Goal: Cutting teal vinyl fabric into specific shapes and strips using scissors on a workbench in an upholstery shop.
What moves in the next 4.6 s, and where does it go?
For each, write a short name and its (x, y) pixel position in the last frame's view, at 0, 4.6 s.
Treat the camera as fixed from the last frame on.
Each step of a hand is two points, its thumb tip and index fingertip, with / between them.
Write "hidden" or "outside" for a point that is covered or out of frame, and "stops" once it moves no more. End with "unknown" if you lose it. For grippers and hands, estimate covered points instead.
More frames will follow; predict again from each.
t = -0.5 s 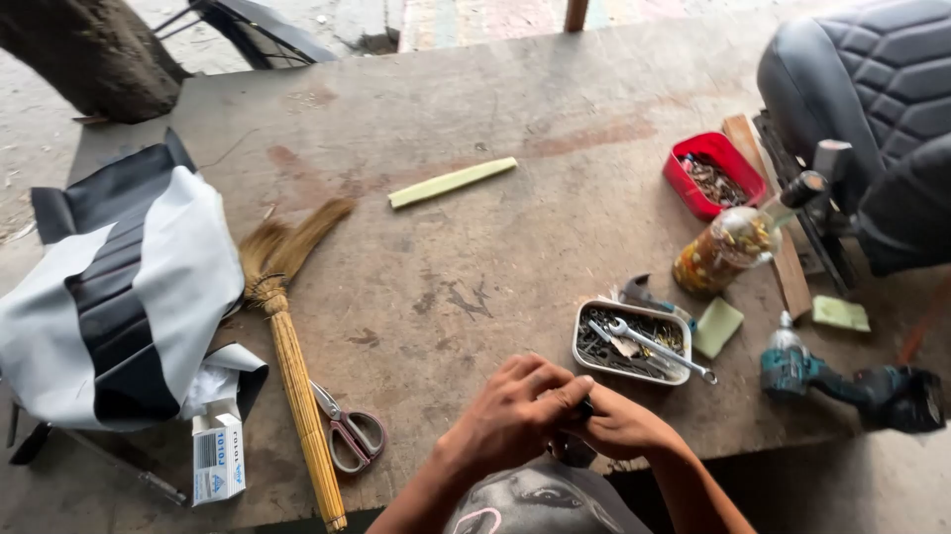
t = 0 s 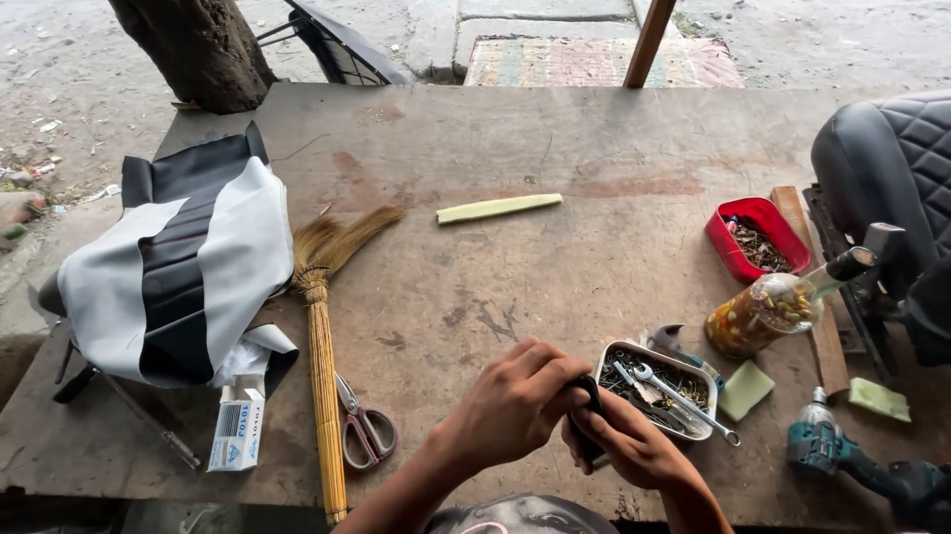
black vinyl strip: (585, 412) (576, 432)
left hand: (585, 395)/(588, 369) (549, 453)/(566, 452)
right hand: (582, 412)/(574, 428) (620, 380)/(609, 387)

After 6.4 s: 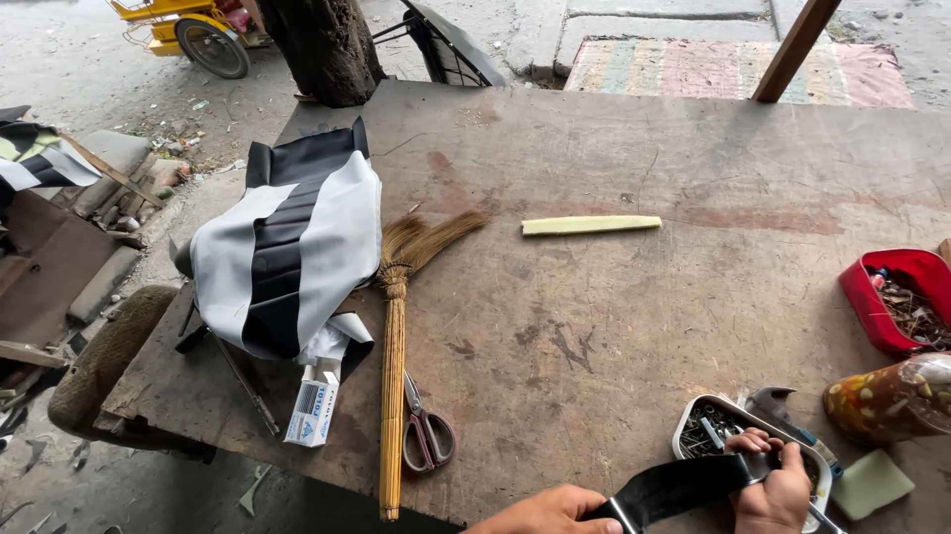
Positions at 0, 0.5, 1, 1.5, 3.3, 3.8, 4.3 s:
black vinyl strip: (676, 487) (636, 480) (601, 493) (636, 529) hidden outside outside
left hand: (621, 527)/outside (551, 503)/(547, 508) (521, 521)/(520, 526) outside unknown
right hand: (788, 435)/(778, 445) (816, 437)/(787, 437) (766, 437)/(732, 420) (835, 460)/(797, 442) unknown

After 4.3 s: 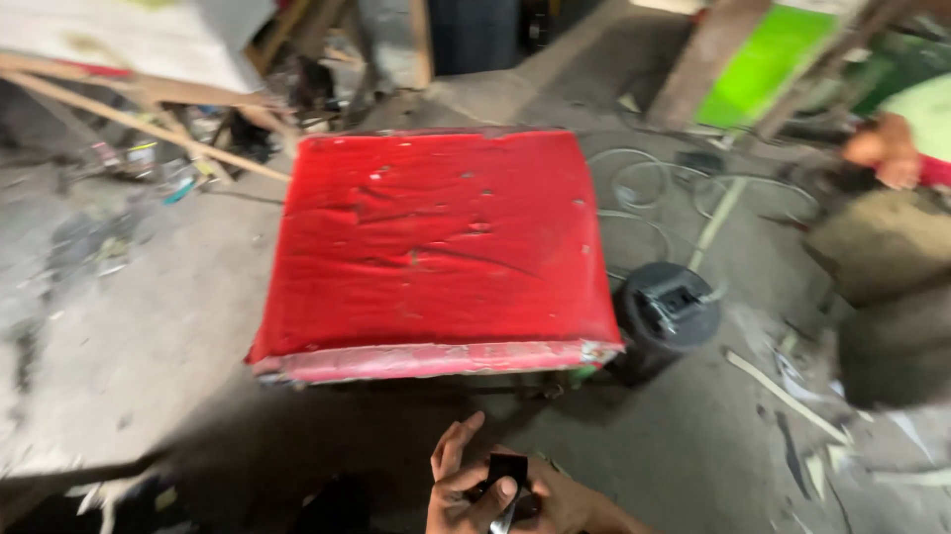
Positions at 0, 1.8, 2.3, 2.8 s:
black vinyl strip: (507, 482) (147, 483) (64, 387) (15, 330)
left hand: (516, 484)/(517, 475) (177, 461)/(201, 435) unknown

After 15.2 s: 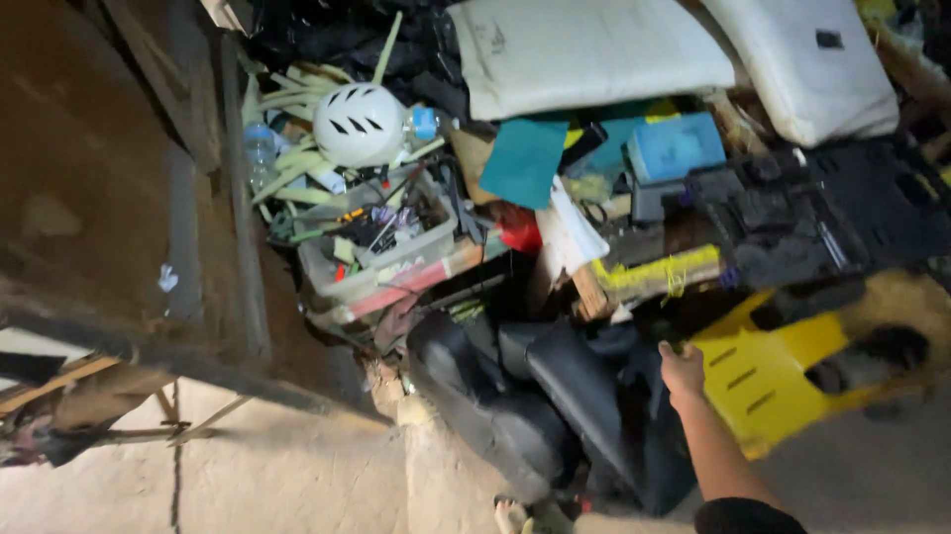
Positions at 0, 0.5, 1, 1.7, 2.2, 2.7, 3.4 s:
teal vinyl piece: (523, 160) (523, 160) (524, 153) (473, 166) (534, 159) (529, 169) (570, 173)
right hand: (662, 342)/(688, 350) (652, 252)/(689, 281) (652, 254)/(685, 279) (656, 251)/(689, 279) (657, 252)/(687, 281) (660, 247)/(690, 274) (655, 254)/(688, 277)

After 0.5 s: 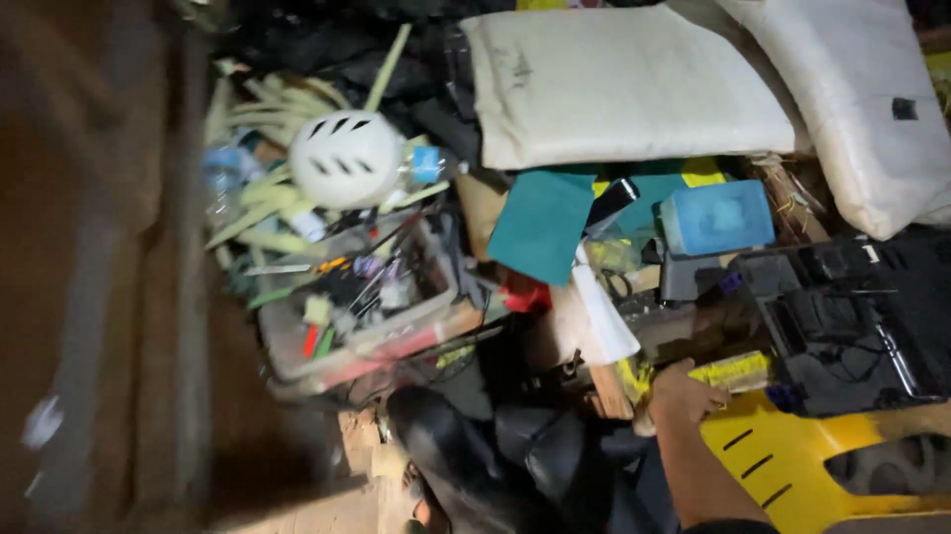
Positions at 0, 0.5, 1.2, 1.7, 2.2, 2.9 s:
teal vinyl piece: (541, 224) (538, 217) (478, 238) (551, 229) (544, 240) (587, 232)
left hand: (452, 495)/(450, 496) (511, 255)/(512, 266) (381, 235)/(378, 221) (558, 192)/(569, 177) (584, 205)/(589, 193) (628, 201)/(616, 184)

